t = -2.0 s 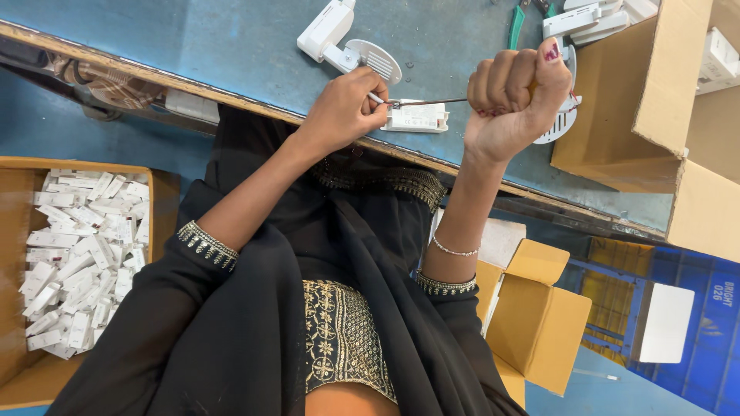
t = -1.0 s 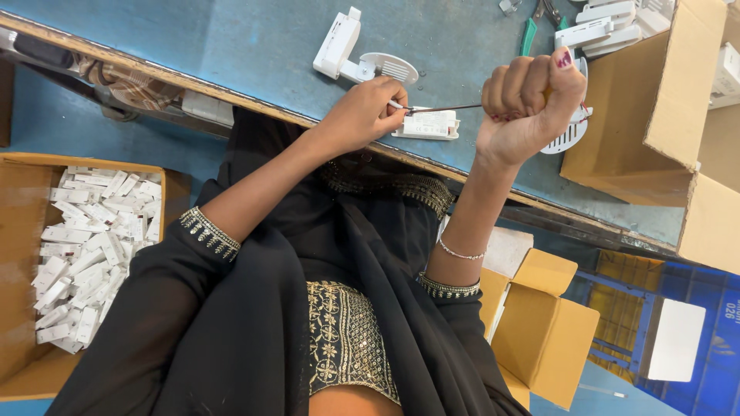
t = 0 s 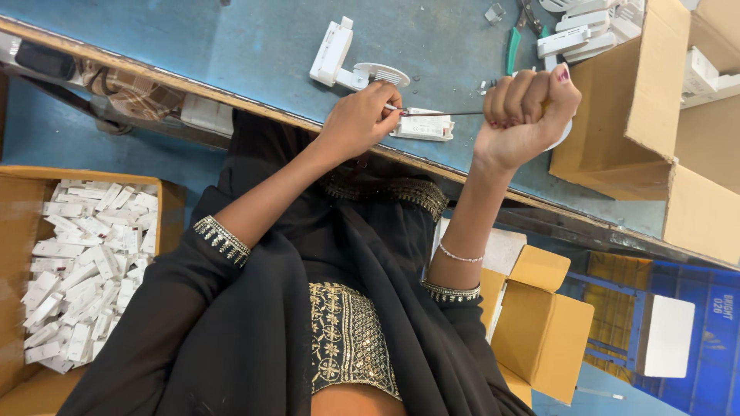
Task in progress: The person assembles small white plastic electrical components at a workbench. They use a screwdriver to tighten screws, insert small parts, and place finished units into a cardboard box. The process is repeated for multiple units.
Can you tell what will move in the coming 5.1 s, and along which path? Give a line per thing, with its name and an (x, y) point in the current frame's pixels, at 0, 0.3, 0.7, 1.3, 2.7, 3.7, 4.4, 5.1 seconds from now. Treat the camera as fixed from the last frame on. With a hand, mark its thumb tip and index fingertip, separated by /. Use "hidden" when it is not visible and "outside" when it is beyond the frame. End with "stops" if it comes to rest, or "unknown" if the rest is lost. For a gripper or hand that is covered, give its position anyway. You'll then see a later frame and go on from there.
yellow-handled screwdriver: (493, 112) (490, 112) (476, 106) (473, 105) (480, 114) (519, 126) (467, 94) (459, 90)
white track adapter with slotted disc: (353, 67) (351, 67) (347, 66) (349, 64) (353, 65) (356, 72) (349, 70) (354, 83)
left hand: (398, 114)/(394, 104) (399, 114)/(393, 105) (392, 112)/(392, 104) (387, 120)/(388, 113) (398, 117)/(396, 112) (394, 115)/(404, 112) (386, 117)/(386, 110) (387, 125)/(388, 120)
right hand: (571, 77)/(536, 122) (562, 77)/(530, 122) (532, 61)/(517, 108) (527, 55)/(513, 102) (541, 76)/(516, 119) (615, 125)/(567, 152) (469, 121)/(476, 111) (481, 75)/(484, 57)

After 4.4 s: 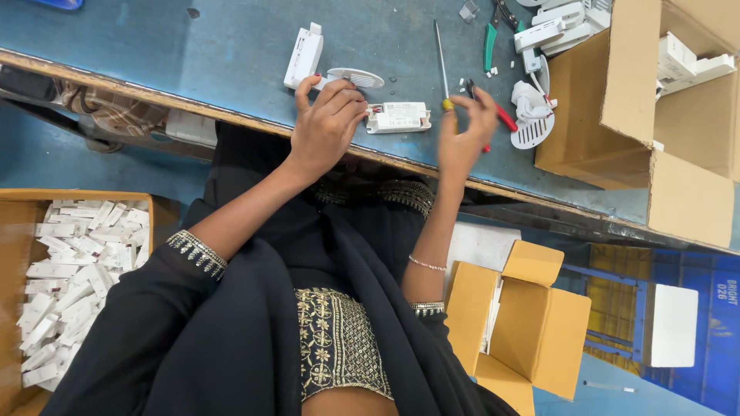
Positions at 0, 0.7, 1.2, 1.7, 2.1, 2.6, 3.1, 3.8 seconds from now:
white rectangular LED driver: (398, 117) (398, 117) (398, 117) (398, 117) (390, 126) (388, 122) (384, 127) (381, 124)
small translucent terminal cover: (468, 10) (468, 10) (458, 25) (392, 106) (387, 108) (377, 106) (372, 110) hidden
left hand: (365, 113)/(364, 106) (366, 120)/(367, 116) (363, 115)/(365, 108) (362, 115)/(362, 110) (363, 115)/(363, 110) (362, 114)/(361, 109) (360, 119)/(359, 114) (374, 132)/(368, 94)
right hand: (448, 112)/(454, 102) (456, 67)/(457, 49) (458, 24)/(456, 16) (396, 108)/(404, 102) (392, 123)/(392, 98) (382, 121)/(379, 98) (378, 121)/(379, 106) (371, 141)/(378, 115)

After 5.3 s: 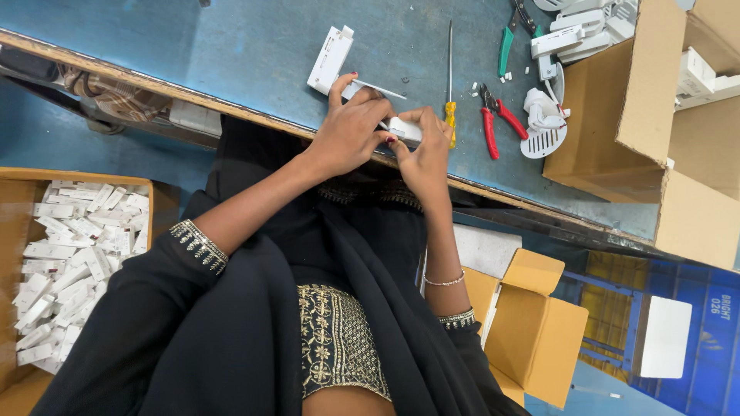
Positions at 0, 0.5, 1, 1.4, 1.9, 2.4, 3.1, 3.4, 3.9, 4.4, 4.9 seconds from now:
white track adapter with slotted disc: (348, 74) (348, 74) (346, 78) (322, 22) hidden hidden hidden hidden hidden hidden hidden
white rectangular LED driver: (406, 129) (408, 130) (405, 130) (417, 27) hidden hidden hidden hidden hidden hidden hidden
white track adapter with slotted disc: (543, 121) (543, 121) (543, 121) (543, 121) (543, 121) (543, 121) (543, 121) (543, 121) (547, 125) outside (317, 21)
white rectangular LED driver: hidden hidden hidden hidden hidden hidden hidden hidden (660, 111) (661, 105) (589, 110)
left hand: (394, 137)/(389, 118) (389, 135)/(390, 122) (382, 135)/(388, 118) (370, 51)/(364, 23) (255, 6)/outside outside (367, 86)/(377, 81) (492, 129)/(504, 116) (557, 93)/(559, 97) outside (375, 79)/(373, 67)
right hand: (390, 141)/(404, 120) (398, 144)/(404, 120) (399, 146)/(405, 121) (420, 129)/(447, 111) (419, 134)/(431, 118) (602, 161)/(613, 154) (633, 115)/(655, 102) (637, 118)/(650, 102) (648, 119)/(665, 104) (650, 114)/(670, 98) (599, 129)/(604, 126)

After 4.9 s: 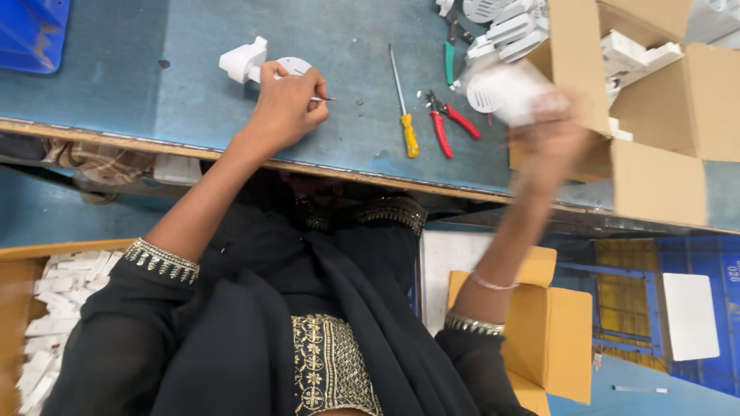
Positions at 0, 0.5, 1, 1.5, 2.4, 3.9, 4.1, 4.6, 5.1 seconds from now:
yellow-handled screwdriver: (404, 105) (404, 105) (404, 105) (404, 105) (404, 105) (404, 105) (404, 105) (403, 101) (500, 112)
white track adapter with slotted disc: (264, 65) (260, 85) (260, 87) (276, 87) (277, 91) (274, 88) (278, 91) (273, 84) (271, 84)
white rectangular LED driver: (526, 92) (368, 127) (368, 130) (348, 129) (333, 121) (327, 122) (334, 122) (341, 134) (341, 134)
left hand: (326, 104)/(321, 94) (321, 127)/(316, 118) (319, 126)/(316, 116) (316, 129)/(330, 110) (329, 119)/(330, 114) (323, 114)/(320, 111) (327, 128)/(326, 124) (328, 106)/(323, 104) (323, 111)/(320, 106)
right hand: (538, 108)/(544, 104) (378, 135)/(384, 113) (388, 123)/(383, 102) (354, 153)/(360, 117) (340, 123)/(342, 117) (340, 125)/(336, 117) (343, 122)/(340, 119) (395, 131)/(401, 119) (519, 94)/(537, 77)

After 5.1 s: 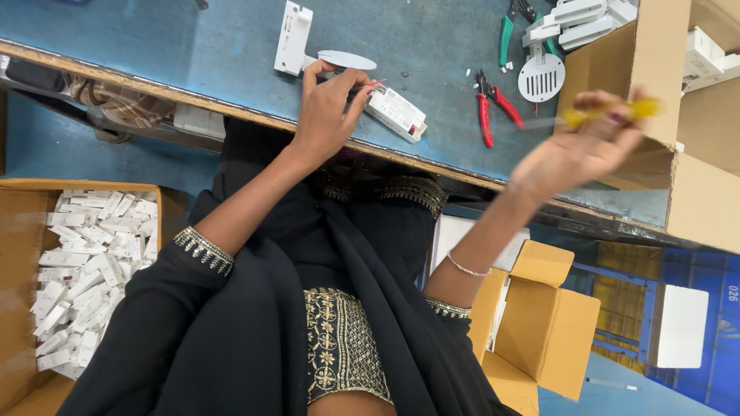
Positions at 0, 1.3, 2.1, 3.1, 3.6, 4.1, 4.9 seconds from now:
yellow-handled screwdriver: (561, 120) (462, 115) (444, 102) (433, 108) (437, 110) (439, 113) (444, 119)
white track adapter with slotted disc: (314, 51) (319, 66) (319, 69) (326, 71) stops
left hand: (369, 90)/(365, 83) (355, 116)/(355, 111) (355, 116)/(353, 110) (361, 123)/(364, 116) (361, 123)/(361, 114) (366, 124)/(364, 116) (360, 123)/(361, 116)
right hand: (599, 110)/(621, 93) (475, 99)/(453, 118) (530, 67)/(497, 112) (515, 74)/(484, 115) (519, 78)/(487, 118) (521, 81)/(489, 119) (529, 87)/(492, 122)

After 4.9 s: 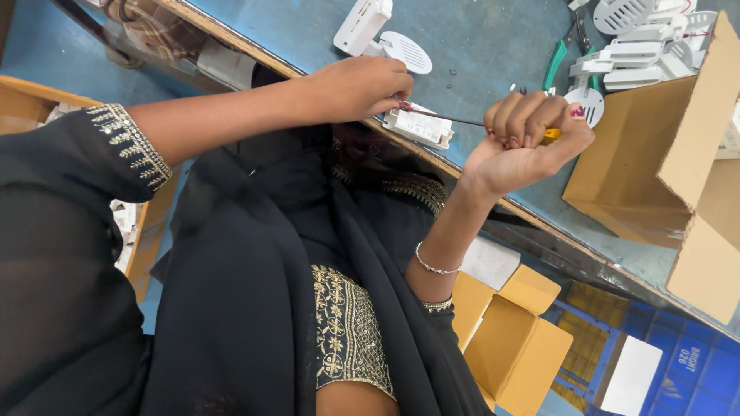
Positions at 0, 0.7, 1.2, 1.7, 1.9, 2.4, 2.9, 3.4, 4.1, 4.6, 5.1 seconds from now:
yellow-handled screwdriver: (491, 125) (488, 129) (494, 131) (492, 126) (490, 126) (489, 120) (486, 109) stops
right hand: (586, 117)/(535, 142) (587, 122)/(534, 146) (584, 126)/(537, 151) (583, 120)/(536, 148) (580, 118)/(535, 147) (581, 113)/(534, 142) (592, 95)/(535, 122) (593, 86)/(537, 117) (585, 83)/(531, 116) (578, 82)/(531, 116) (585, 85)/(532, 118)

